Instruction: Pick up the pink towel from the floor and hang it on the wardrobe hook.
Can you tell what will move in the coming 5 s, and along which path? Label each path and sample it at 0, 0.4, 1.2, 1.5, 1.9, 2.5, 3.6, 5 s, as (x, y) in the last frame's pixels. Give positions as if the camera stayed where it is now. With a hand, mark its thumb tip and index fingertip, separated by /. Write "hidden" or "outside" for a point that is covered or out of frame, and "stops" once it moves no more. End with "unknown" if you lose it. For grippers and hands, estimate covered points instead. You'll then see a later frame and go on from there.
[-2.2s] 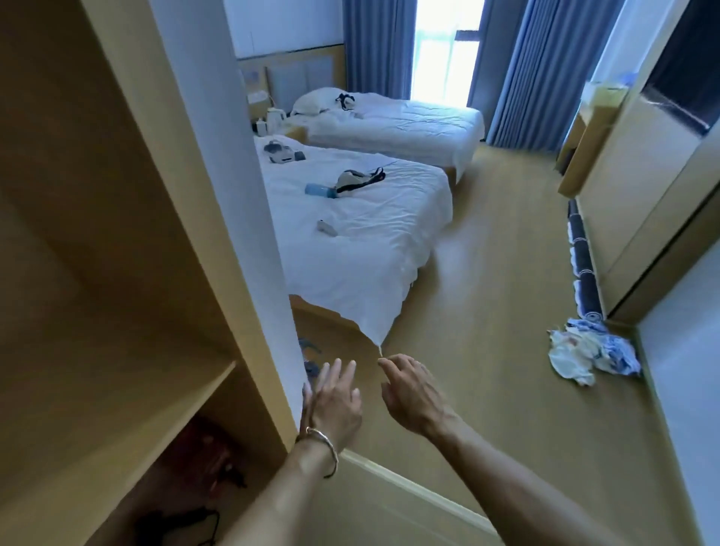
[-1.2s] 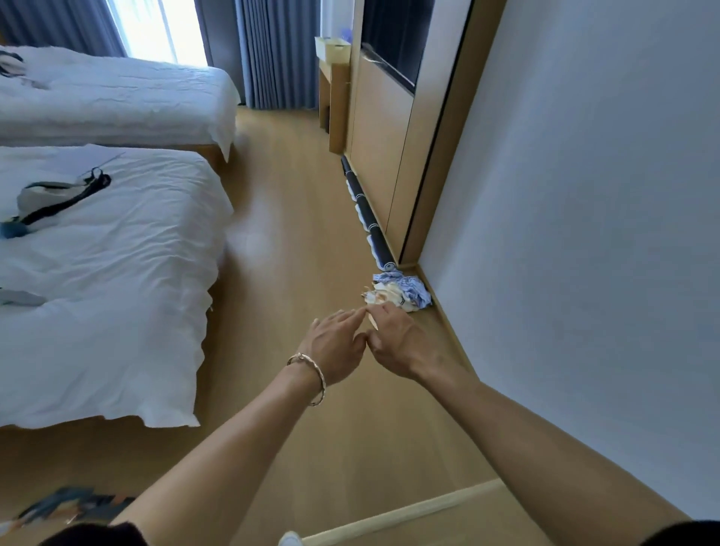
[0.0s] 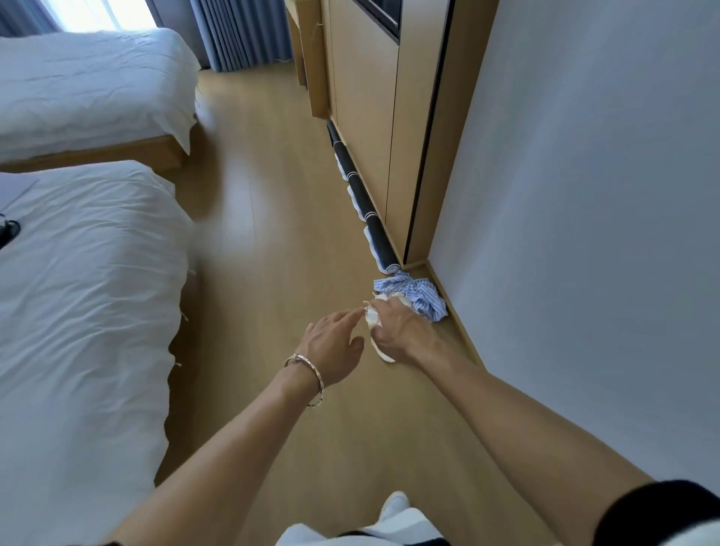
pink striped towel: hidden hidden hidden hidden (392, 286) (392, 286) (392, 306) (434, 67)
left hand: (358, 334)/(362, 302) (372, 272)/(375, 253) (390, 184)/(394, 176) (397, 193)/(396, 186) (384, 237)/(384, 231) (378, 287)/(379, 281) (385, 295)/(385, 289) (419, 11)/(417, 19)
right hand: (374, 320)/(373, 298) (393, 263)/(392, 252) (422, 184)/(420, 184) (422, 187)/(417, 189) (410, 238)/(407, 239) (400, 285)/(399, 284) (393, 299)/(396, 302) (438, 31)/(431, 34)

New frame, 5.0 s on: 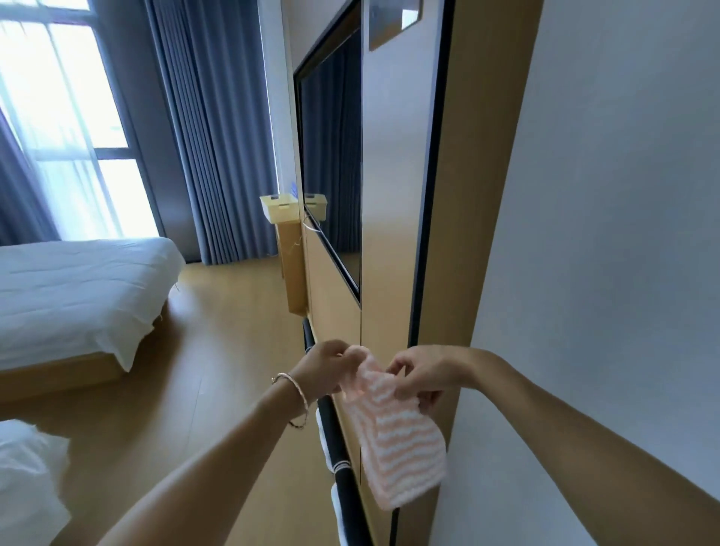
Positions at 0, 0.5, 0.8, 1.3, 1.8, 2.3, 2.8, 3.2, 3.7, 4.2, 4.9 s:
pink striped towel: (394, 437) (344, 409) (330, 447) (375, 498) (403, 529) outside hidden hidden hidden hidden hidden
left hand: (363, 353)/(360, 366) (372, 338)/(377, 342) (330, 395)/(322, 392) (319, 465)/(303, 469) (338, 491)/(326, 530) outside unknown
right hand: (394, 396)/(384, 384) (365, 364)/(356, 306) (346, 394)/(356, 399) (415, 460)/(429, 464) (449, 489)/(456, 496) outside unknown

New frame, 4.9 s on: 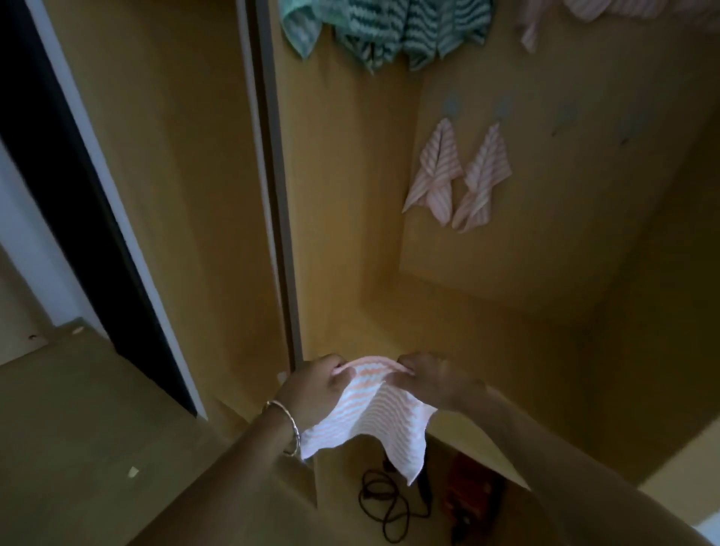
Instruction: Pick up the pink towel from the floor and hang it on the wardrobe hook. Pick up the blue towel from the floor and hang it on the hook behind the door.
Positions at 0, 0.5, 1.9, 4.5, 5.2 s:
pink striped towel: (374, 408) (450, 299) (535, 136) (499, 216) (499, 216)
left hand: (352, 366)/(340, 383) (449, 277)/(441, 289) (545, 118)/(549, 128) (441, 346)/(442, 349) (444, 361)/(449, 356)
right hand: (387, 372)/(411, 381) (463, 272)/(459, 287) (571, 130)/(560, 134) (449, 346)/(452, 351) (441, 368)/(445, 361)

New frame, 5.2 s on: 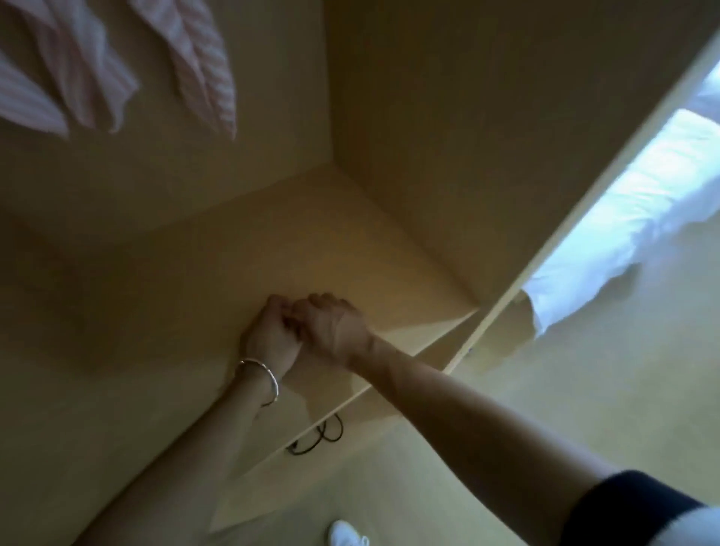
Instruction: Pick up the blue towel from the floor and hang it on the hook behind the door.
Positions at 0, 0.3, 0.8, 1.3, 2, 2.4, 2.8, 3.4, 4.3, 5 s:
left hand: (298, 319)/(295, 308) (503, 391)/(503, 393) outside unknown
right hand: (297, 325)/(291, 313) (508, 397)/(494, 383) outside unknown

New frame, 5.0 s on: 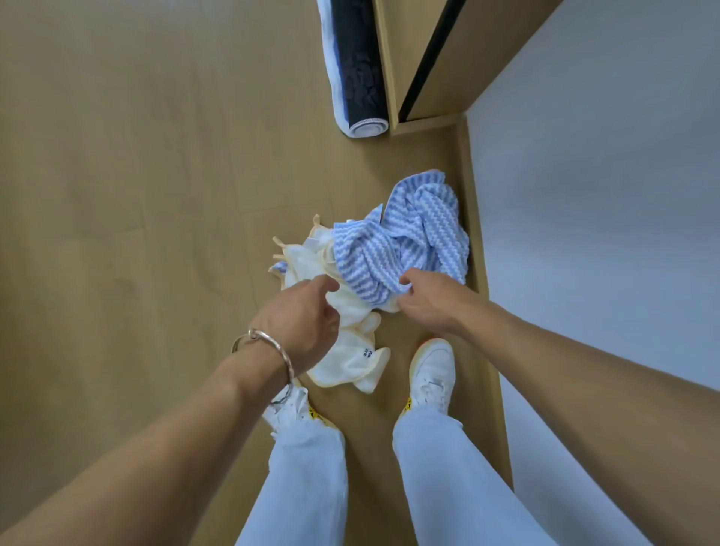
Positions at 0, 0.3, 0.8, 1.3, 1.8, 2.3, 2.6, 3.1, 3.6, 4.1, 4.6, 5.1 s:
blue striped towel: (369, 259) (370, 258) (363, 257) (364, 163) hidden hidden hidden hidden hidden hidden hidden hidden
left hand: (326, 295)/(336, 273) (354, 286)/(360, 272) (338, 280)/(343, 262) (372, 144)/(342, 136) unknown
right hand: (402, 292)/(398, 280) (394, 252)/(394, 257) (381, 258)/(383, 253) (400, 83)/(428, 112) unknown

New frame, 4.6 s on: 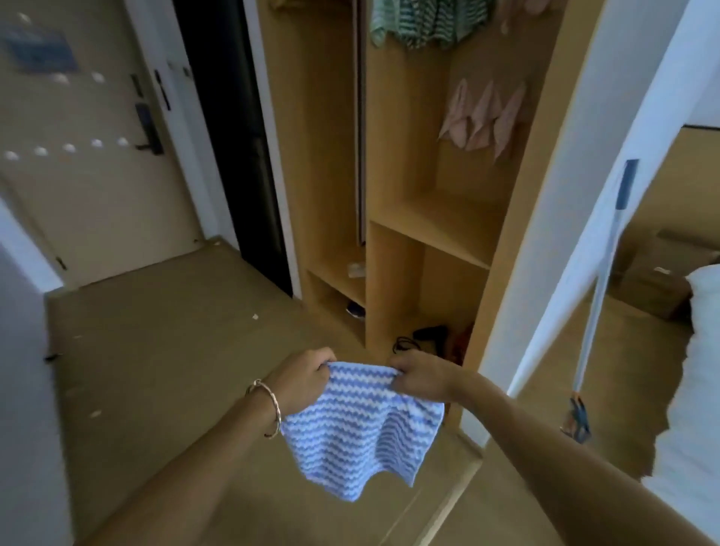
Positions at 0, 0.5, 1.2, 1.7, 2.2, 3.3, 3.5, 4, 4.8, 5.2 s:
blue striped towel: (362, 426) (309, 289) (193, 231) (177, 205) (168, 178) (123, 133) (110, 135) (72, 124) (32, 113) (5, 121)
left hand: (322, 367)/(327, 379) (305, 268)/(290, 277) (183, 208)/(176, 222) (165, 183)/(162, 191) (159, 157)/(157, 165) (113, 110)/(114, 117) (98, 107)/(98, 115) (59, 102)/(59, 109) (19, 94)/(19, 101) outside
right hand: (393, 381)/(406, 383) (310, 261)/(323, 266) (198, 211)/(214, 211) (179, 185)/(194, 189) (170, 160)/(183, 162) (130, 117)/(136, 121) (114, 117)/(122, 119) (67, 107)/(65, 111) (30, 99)/(37, 99) outside

